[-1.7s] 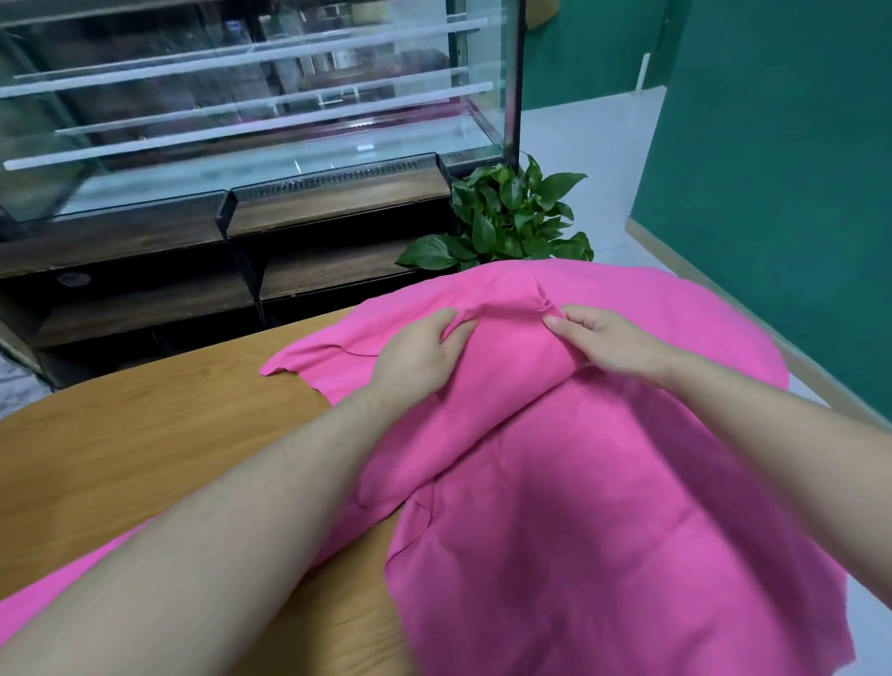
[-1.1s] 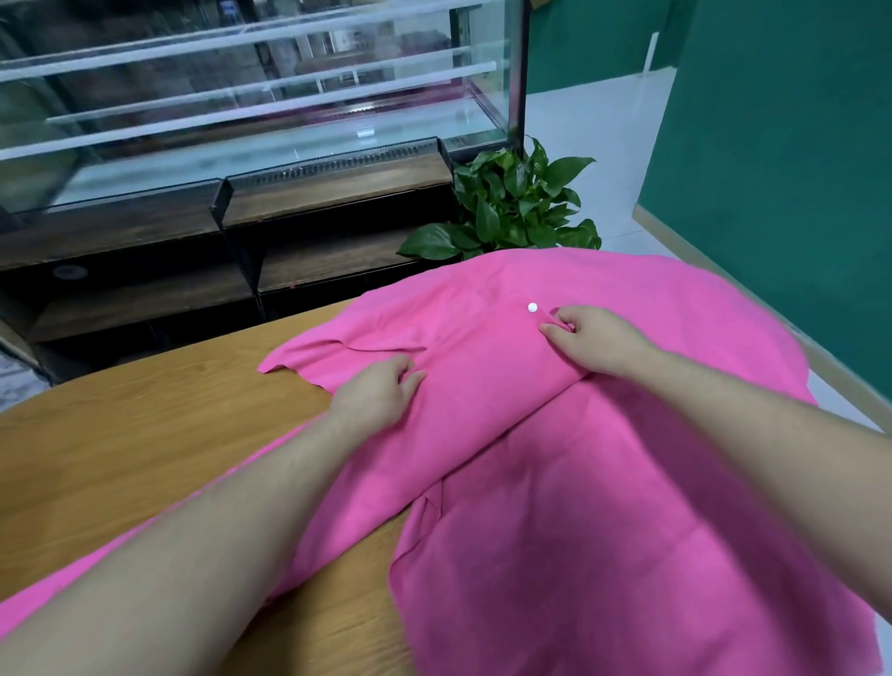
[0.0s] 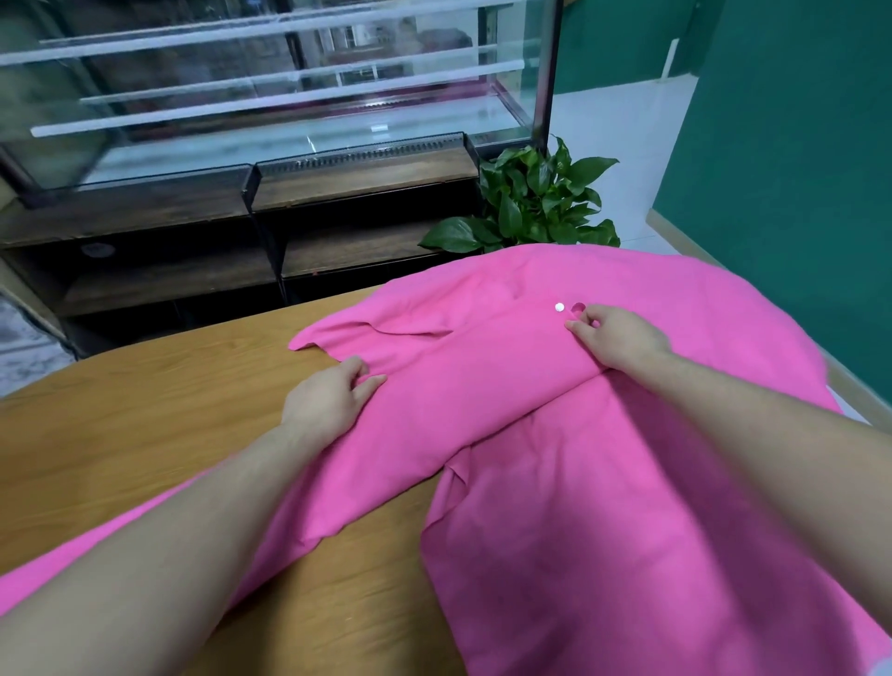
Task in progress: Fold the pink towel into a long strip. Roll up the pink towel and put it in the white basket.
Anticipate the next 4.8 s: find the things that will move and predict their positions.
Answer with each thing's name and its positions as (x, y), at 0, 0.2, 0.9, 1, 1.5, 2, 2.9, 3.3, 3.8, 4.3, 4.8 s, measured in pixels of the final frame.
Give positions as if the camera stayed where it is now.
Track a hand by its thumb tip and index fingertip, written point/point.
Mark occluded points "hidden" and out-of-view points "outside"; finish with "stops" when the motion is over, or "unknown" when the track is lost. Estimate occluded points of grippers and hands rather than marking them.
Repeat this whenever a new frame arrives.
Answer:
pink towel: (341, 471) (340, 478) (304, 497) (304, 493) (309, 495) (232, 507) (295, 517) (300, 556) (257, 543) (214, 518) (207, 544)
left hand: (380, 377)/(358, 389) (378, 380)/(359, 390) (299, 433)/(304, 408) (296, 433)/(297, 406) (308, 444)/(307, 406) (336, 497)/(364, 447) (358, 403)/(355, 416) (325, 419)/(348, 470) (220, 350)/(235, 351) (220, 359)/(250, 392) (209, 436)/(216, 419)
right hand: (572, 319)/(589, 341) (573, 319)/(581, 314) (564, 382)/(493, 365) (575, 362)/(508, 350) (525, 400)/(467, 361) (443, 421)/(425, 397) (474, 355)/(464, 355) (379, 366)/(356, 376) (262, 391)/(263, 400) (304, 390)/(291, 384) (250, 398)/(253, 391)

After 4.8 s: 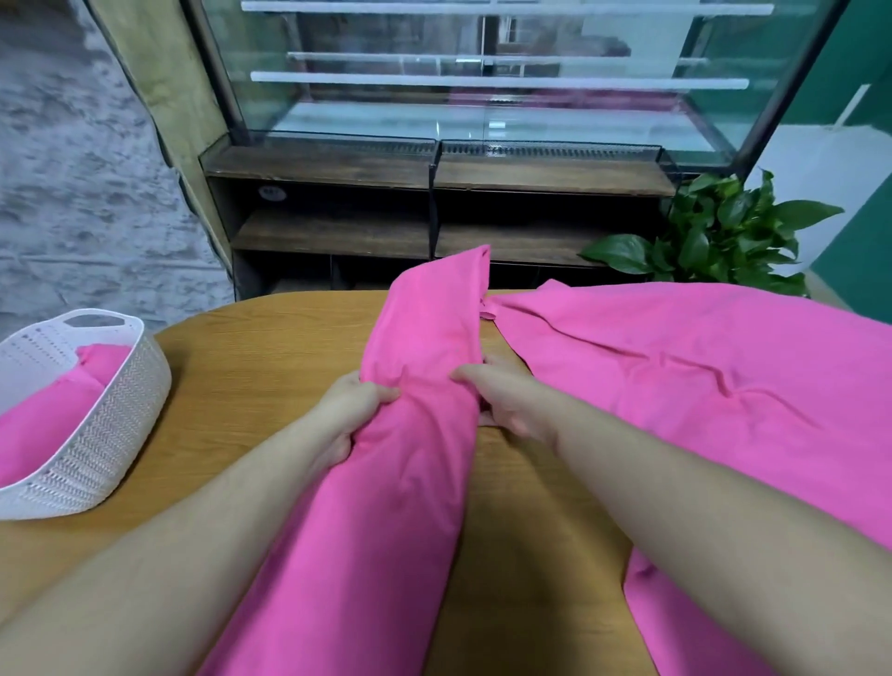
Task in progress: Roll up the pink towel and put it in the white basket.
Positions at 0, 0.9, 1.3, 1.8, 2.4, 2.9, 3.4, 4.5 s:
pink towel: (383, 509) (397, 487) (394, 492) (401, 544) (404, 613) outside (406, 675) (416, 663)
left hand: (399, 401)/(404, 386) (409, 383)/(390, 394) (367, 464)/(349, 453) (381, 639)/(390, 573) outside outside outside outside
right hand: (448, 375)/(447, 368) (450, 397)/(445, 380) (449, 470)/(470, 409) (479, 624)/(460, 604) outside outside outside outside

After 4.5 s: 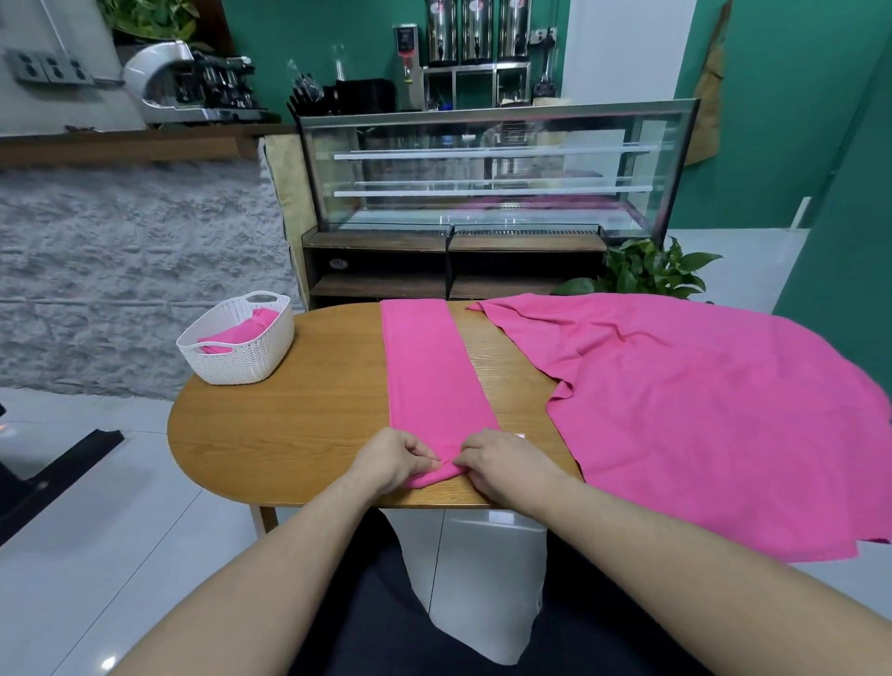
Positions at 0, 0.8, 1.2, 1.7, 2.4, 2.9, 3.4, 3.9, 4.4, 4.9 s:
left hand: (441, 466)/(437, 465) (445, 465)/(451, 463) (438, 464)/(443, 459) (444, 476)/(436, 470) (434, 446)/(440, 447) (437, 460)/(441, 455) (428, 438)/(428, 440) (438, 446)/(429, 462) (440, 439)/(427, 461) (437, 429)/(427, 444)
right hand: (476, 472)/(467, 472) (477, 461)/(466, 457) (470, 461)/(462, 454) (477, 447)/(460, 443) (469, 458)/(470, 454) (468, 455)/(467, 454) (463, 462)/(473, 465) (459, 470)/(471, 463) (456, 457)/(466, 454) (458, 467)/(469, 466)

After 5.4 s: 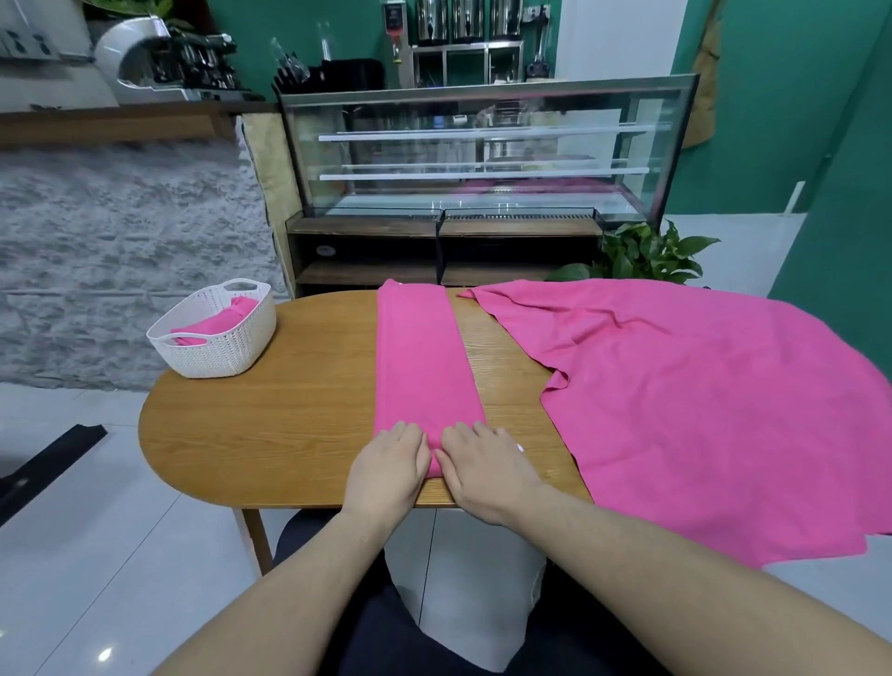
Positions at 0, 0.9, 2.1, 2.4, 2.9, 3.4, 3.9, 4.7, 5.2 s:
pink towel: (424, 372) (424, 374) (425, 376) (421, 377) (428, 381) (420, 380) (421, 385) stops
right hand: (441, 452)/(454, 453) (439, 458)/(456, 458) (434, 445)/(449, 451) (435, 444)/(455, 455) (435, 448)/(451, 457) (438, 453)/(459, 466) (433, 443)/(451, 452) (435, 444)/(454, 458) (433, 435)/(446, 445)

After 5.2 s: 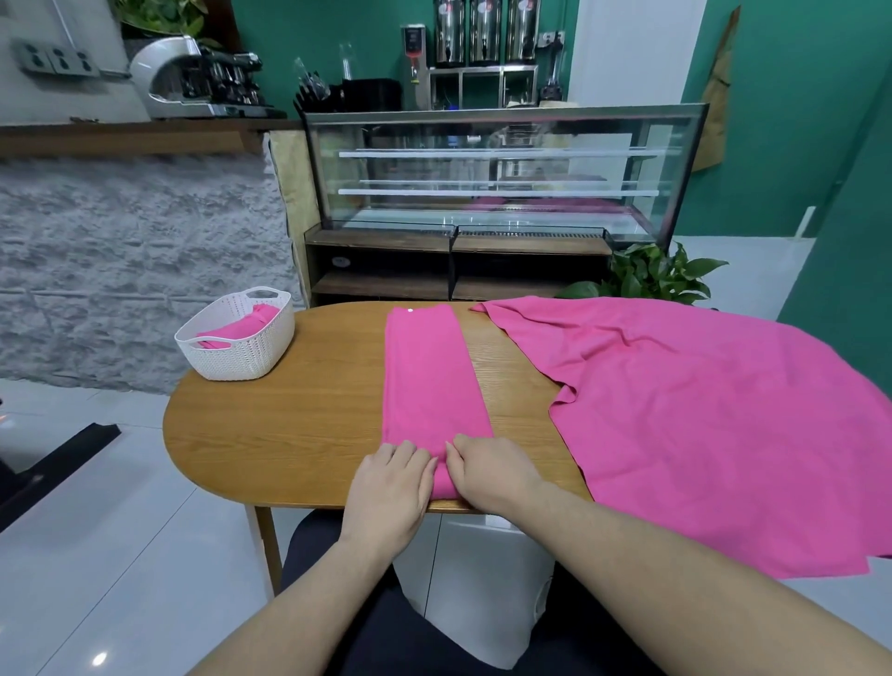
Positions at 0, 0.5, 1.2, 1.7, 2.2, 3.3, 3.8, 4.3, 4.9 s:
left hand: (427, 460)/(418, 478) (429, 436)/(421, 462) (428, 443)/(418, 476) (417, 448)/(412, 481) (419, 456)/(411, 477) (421, 433)/(409, 469) (420, 447)/(415, 461) (422, 428)/(412, 461) (426, 446)/(414, 470)
right hand: (446, 440)/(458, 451) (444, 452)/(461, 464) (448, 453)/(464, 470) (445, 445)/(456, 456) (442, 444)/(460, 463) (453, 440)/(464, 455) (448, 441)/(460, 456) (451, 453)/(463, 466) (445, 441)/(455, 455)

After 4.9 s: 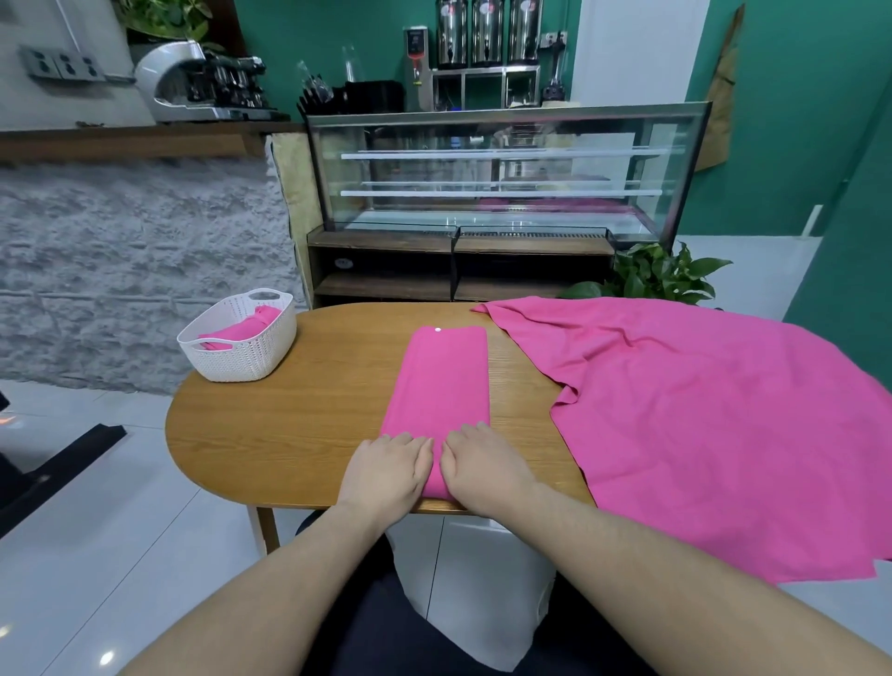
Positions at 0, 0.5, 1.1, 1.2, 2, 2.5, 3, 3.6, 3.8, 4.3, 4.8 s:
pink towel: (440, 410) (442, 412) (439, 411) (439, 413) (444, 417) (439, 418) (447, 421) (445, 421) (440, 422) (437, 423) (427, 427)
left hand: (424, 447)/(412, 471) (413, 458)/(411, 469) (420, 431)/(414, 458) (419, 442)/(412, 464) (426, 445)/(416, 462) (429, 429)/(417, 461) (421, 446)/(413, 467) (420, 450)/(422, 455) (424, 441)/(415, 461) (417, 444)/(412, 459) (420, 423)/(411, 454)
right hand: (443, 442)/(454, 457) (438, 437)/(448, 451) (444, 449)/(457, 464) (439, 441)/(453, 458) (435, 443)/(451, 458) (448, 465)/(455, 470) (443, 442)/(454, 457) (450, 433)/(456, 453) (453, 431)/(462, 449) (447, 433)/(457, 452) (444, 454)/(459, 471)

